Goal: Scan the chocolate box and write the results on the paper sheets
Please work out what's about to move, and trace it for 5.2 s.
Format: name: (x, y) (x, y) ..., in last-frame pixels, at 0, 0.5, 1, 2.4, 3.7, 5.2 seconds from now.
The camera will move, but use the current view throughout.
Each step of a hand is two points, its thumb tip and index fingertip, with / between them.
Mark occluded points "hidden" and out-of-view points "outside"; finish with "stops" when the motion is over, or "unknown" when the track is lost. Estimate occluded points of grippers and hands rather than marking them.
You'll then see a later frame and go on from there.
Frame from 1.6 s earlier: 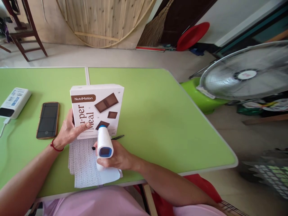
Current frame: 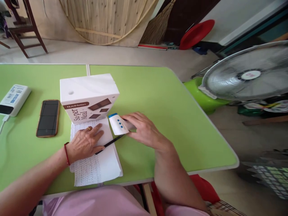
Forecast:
white and blue infrared thermometer: (121, 124) (117, 121) (126, 117) stops
black pen: (110, 143) (110, 143) (109, 146) (117, 129) (118, 128) (119, 128)
right hand: (125, 129)/(118, 120) (121, 130)/(114, 128) (121, 138)/(119, 143) (106, 125)/(107, 127) (107, 124)/(109, 127) (108, 124)/(110, 127)

